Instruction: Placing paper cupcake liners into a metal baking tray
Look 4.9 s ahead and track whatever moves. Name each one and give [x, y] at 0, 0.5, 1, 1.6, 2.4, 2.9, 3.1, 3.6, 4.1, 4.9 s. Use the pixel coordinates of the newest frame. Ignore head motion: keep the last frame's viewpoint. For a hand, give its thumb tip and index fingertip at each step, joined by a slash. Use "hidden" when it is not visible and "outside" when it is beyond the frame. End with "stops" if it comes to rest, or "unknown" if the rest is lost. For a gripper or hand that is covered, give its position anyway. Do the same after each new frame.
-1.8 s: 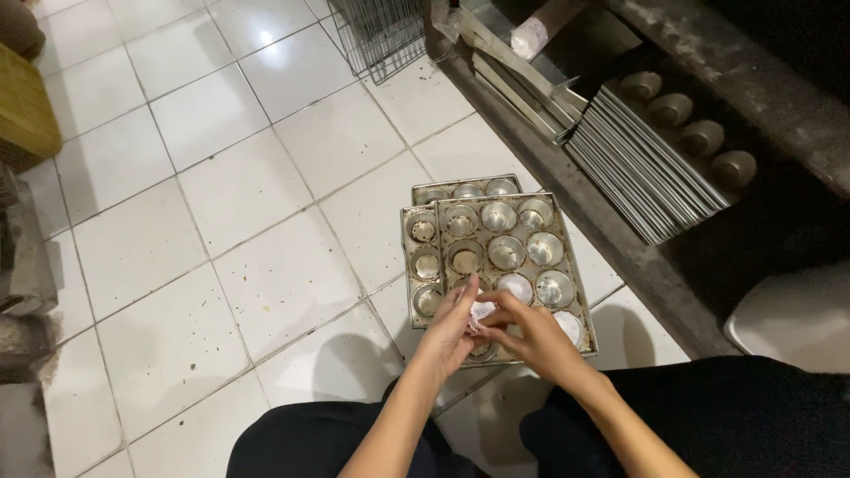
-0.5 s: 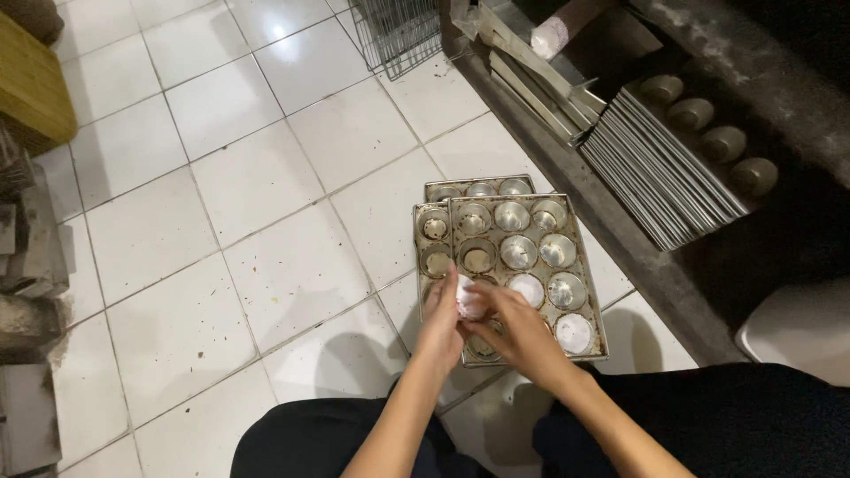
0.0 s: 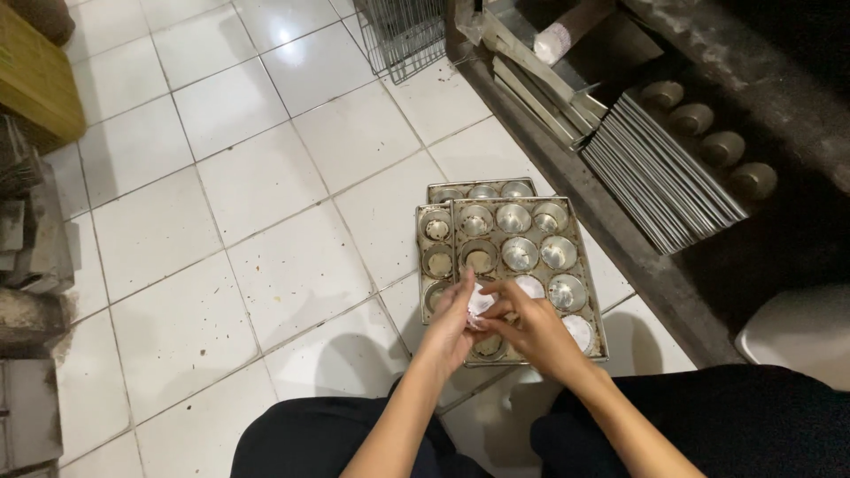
stack of floral paper liners: [479, 305] [479, 305] [454, 295] [471, 299] [493, 306] [495, 313] [493, 304] [495, 307] [500, 306] [477, 308]
single paper cupcake liner: hidden hidden [493, 333] [488, 351] stops
left hand: [467, 268]/[469, 281] [468, 269]/[473, 284] [437, 258]/[436, 273] [452, 261]/[459, 279] [489, 271]/[494, 274] [503, 273]/[492, 276] [507, 281]/[492, 277] [507, 283]/[492, 276] [499, 287]/[500, 277] [473, 274]/[465, 278]
right hand: [483, 327]/[478, 293] [479, 326]/[484, 295] [500, 338]/[495, 335] [506, 314]/[505, 303] [499, 324]/[502, 281] [504, 334]/[501, 283] [499, 328]/[507, 285] [497, 326]/[515, 290] [512, 318]/[522, 292] [571, 310]/[567, 304]

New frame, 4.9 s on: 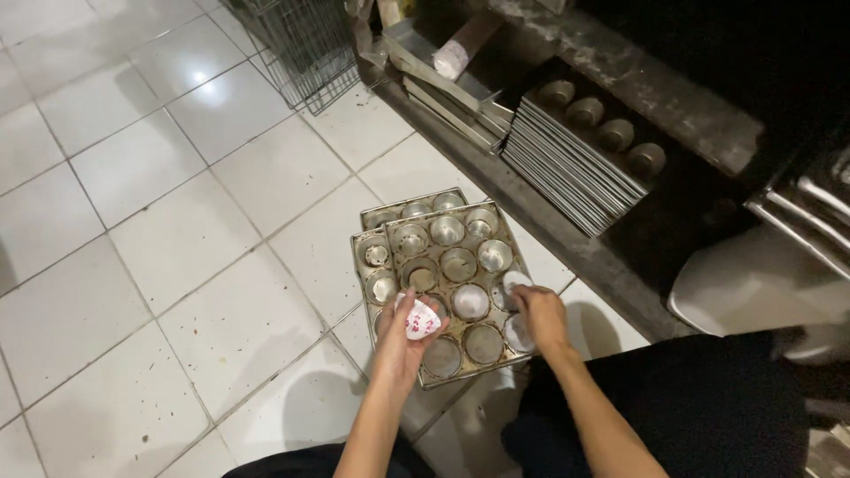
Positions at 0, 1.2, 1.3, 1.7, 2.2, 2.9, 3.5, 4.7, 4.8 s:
stack of floral paper liners: [420, 319] [432, 319] [432, 319] [432, 317] [433, 316] [423, 324] [419, 301] stops
left hand: [409, 287]/[405, 292] [434, 294]/[419, 278] [435, 296]/[420, 277] [435, 298]/[420, 277] [437, 300]/[419, 274] [410, 297]/[401, 296] [415, 284]/[414, 269] [429, 278]/[395, 248] [433, 280]/[398, 250]
right hand: [515, 301]/[510, 296] [445, 333]/[437, 275] [448, 333]/[438, 276] [441, 331]/[446, 285] [456, 331]/[446, 291] [501, 272]/[491, 263] [432, 327]/[424, 298] [432, 317]/[437, 304] [431, 318]/[440, 303]

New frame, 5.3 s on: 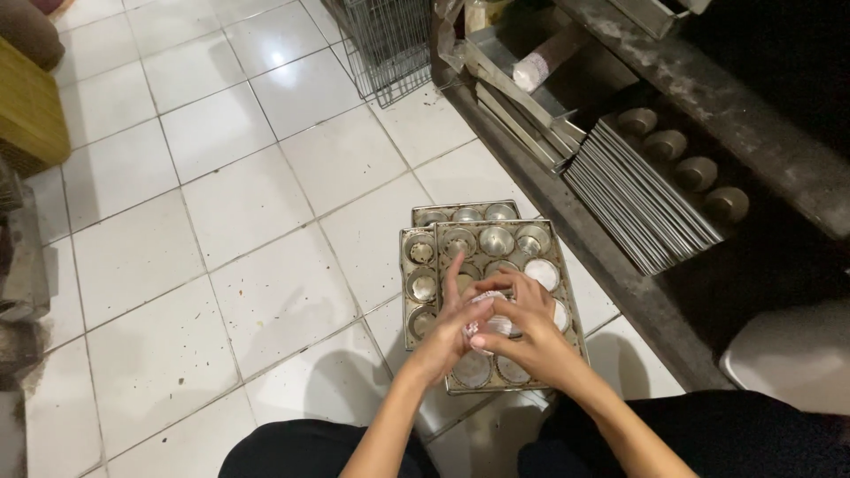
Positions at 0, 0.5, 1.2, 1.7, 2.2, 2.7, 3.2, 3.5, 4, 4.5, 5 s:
stack of floral paper liners: [489, 316] [485, 324] [451, 302] [437, 314] [459, 309] [472, 322] [471, 325] [471, 326] [450, 308] [407, 305] [418, 298]
single paper cupcake liner: hidden hidden hidden hidden hidden hidden hidden hidden [472, 297] [475, 283] [463, 276]
left hand: [495, 298]/[465, 253] [493, 299]/[468, 252] [454, 280]/[418, 266] [425, 286]/[413, 286] [453, 289]/[437, 266] [473, 305]/[458, 264] [475, 307]/[459, 265] [476, 307]/[458, 265] [471, 298]/[433, 258] [409, 280]/[374, 292] [393, 278]/[396, 273]
right hand: [466, 344]/[474, 327] [474, 339]/[478, 329] [504, 288]/[507, 294] [509, 298]/[496, 280] [473, 287]/[476, 294] [468, 335]/[457, 322] [469, 334]/[460, 326] [470, 337]/[462, 329] [489, 303]/[485, 301] [470, 288]/[478, 280] [466, 292]/[461, 280]

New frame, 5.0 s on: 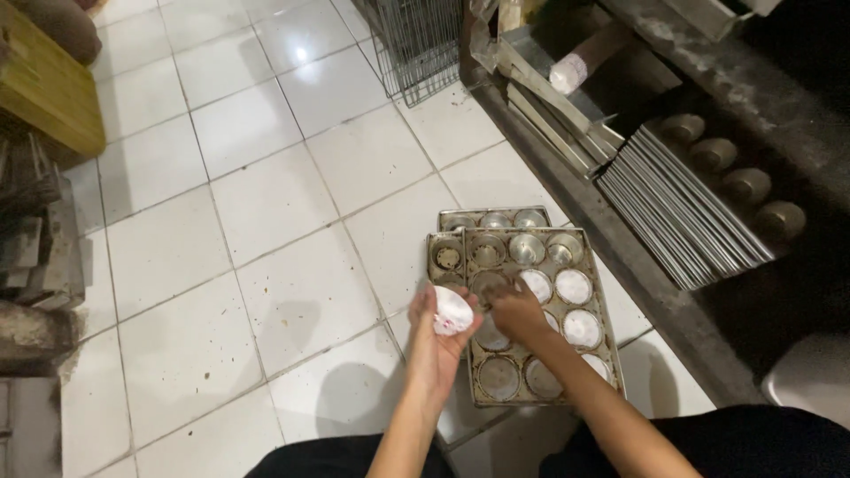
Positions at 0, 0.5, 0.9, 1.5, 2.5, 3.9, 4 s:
stack of floral paper liners: [450, 312] [497, 330] [504, 336] [484, 316] [470, 303] [473, 305] [441, 304]
single paper cupcake liner: hidden hidden hidden [515, 312] [494, 243] [482, 248] [482, 248]
single paper cupcake liner: hidden hidden hidden hidden hidden [516, 289] [546, 251]
left hand: [427, 291]/[427, 284] [499, 311]/[461, 265] [508, 318]/[481, 266] [517, 308]/[466, 261] [450, 279]/[469, 278] [489, 298]/[441, 266] [455, 290]/[412, 288]
right hand: [494, 304]/[489, 291] [490, 353]/[487, 340] [497, 355]/[486, 340] [514, 317]/[505, 311] [485, 253]/[489, 248] [522, 305]/[512, 293] [537, 262]/[537, 263]

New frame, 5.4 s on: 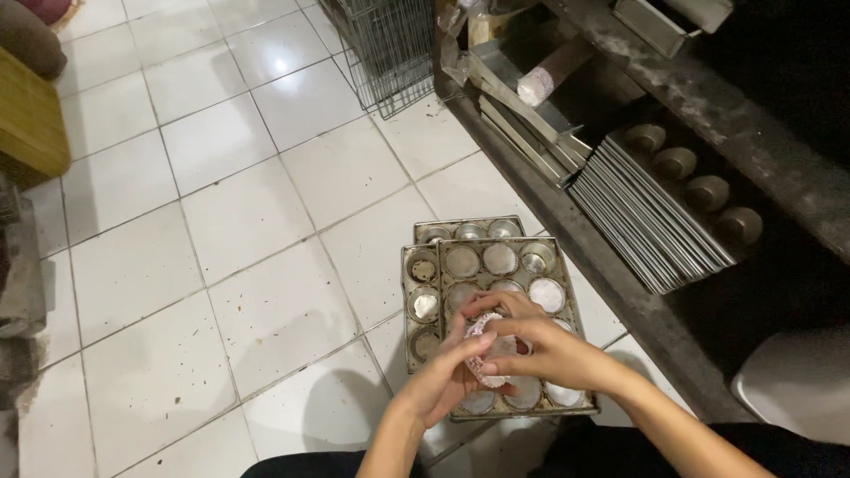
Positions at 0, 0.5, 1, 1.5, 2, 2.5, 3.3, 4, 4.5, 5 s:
stack of floral paper liners: [490, 351] [466, 320] [455, 335] [464, 356] [467, 352] [453, 327] [444, 325] [451, 280] [530, 283] [606, 285]
metal twelve-cup muffin tray: [510, 319] [510, 319] [510, 319] [510, 319] [510, 319] [510, 319] [510, 319] [516, 308] [697, 313] outside
single paper cupcake liner: [477, 398] [477, 398] [477, 398] [477, 398] [477, 398] [477, 398] [477, 398] [478, 375] hidden hidden
single paper cupcake liner: [560, 328] [560, 328] [560, 328] [560, 328] [560, 328] [560, 328] [560, 328] [573, 319] outside outside
single paper cupcake liner: [546, 295] [546, 295] [546, 295] [546, 295] [546, 295] [546, 295] [546, 295] [560, 279] outside hidden
single paper cupcake liner: [506, 289] [506, 289] [506, 289] [506, 289] [506, 289] [506, 289] [506, 289] [515, 284] [727, 270] outside
single paper cupcake liner: [461, 297] [461, 297] [461, 297] [461, 297] [461, 297] [461, 297] [461, 297] [475, 287] [629, 260] outside
single paper cupcake liner: [461, 262] [461, 262] [461, 262] [461, 262] [461, 262] [461, 262] [461, 262] [470, 252] [614, 167] outside
single paper cupcake liner: [499, 259] [499, 259] [499, 259] [499, 259] [499, 259] [499, 259] [499, 259] [508, 247] [719, 175] hidden
single paper cupcake liner: hidden hidden [489, 311] [491, 305] [491, 306] [557, 246] [539, 260] [541, 245] [762, 183] outside
left hand: [490, 338]/[474, 301] [475, 321]/[450, 275] [439, 300]/[463, 303] [474, 315]/[481, 303] [471, 313]/[477, 301] [443, 307]/[451, 296] [434, 299]/[449, 297] [433, 266]/[444, 256] unknown
right hand: [482, 374]/[481, 360] [493, 340]/[501, 336] [487, 336]/[496, 335] [483, 333]/[511, 332] [492, 332]/[496, 326] [556, 256]/[558, 245] [551, 288]/[533, 267] [590, 339]/[587, 330] [849, 422]/[830, 395] outside

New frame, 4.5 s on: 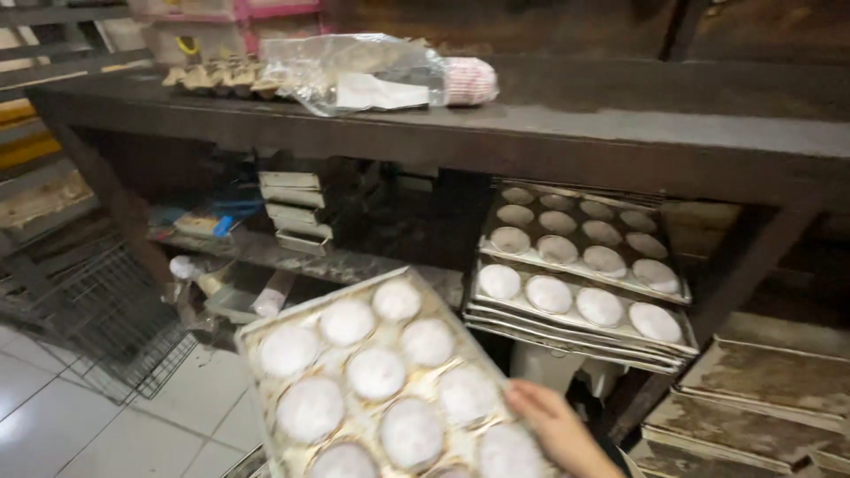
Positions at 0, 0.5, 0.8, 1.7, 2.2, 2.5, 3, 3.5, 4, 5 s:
stack of floral paper liners: [307, 455] [368, 412] [403, 394] [387, 381] [355, 444] outside outside outside outside outside
metal twelve-cup muffin tray: [394, 402] [542, 312] [566, 253] [579, 225] [565, 228] [565, 228] hidden hidden hidden hidden
single paper cupcake liner: [467, 394] [615, 337] hidden hidden hidden hidden hidden hidden hidden hidden
single paper cupcake liner: [428, 341] [630, 285] hidden hidden hidden hidden hidden hidden hidden hidden
single paper cupcake liner: [376, 373] [563, 263] hidden hidden hidden hidden hidden hidden hidden hidden
single paper cupcake liner: [311, 409] [508, 245] hidden hidden hidden hidden hidden hidden hidden hidden
single paper cupcake liner: [288, 349] [522, 210] hidden hidden hidden hidden hidden hidden hidden hidden
single paper cupcake liner: [347, 321] [576, 222] hidden hidden hidden hidden hidden hidden hidden hidden
single paper cupcake liner: [397, 299] [624, 239] hidden hidden hidden hidden hidden hidden hidden hidden
right hand: [514, 401]/[507, 390] [657, 380]/[640, 365] [576, 319]/[583, 311] [550, 257]/[536, 256] [528, 297]/[511, 309] outside/[350, 471] outside outside outside outside

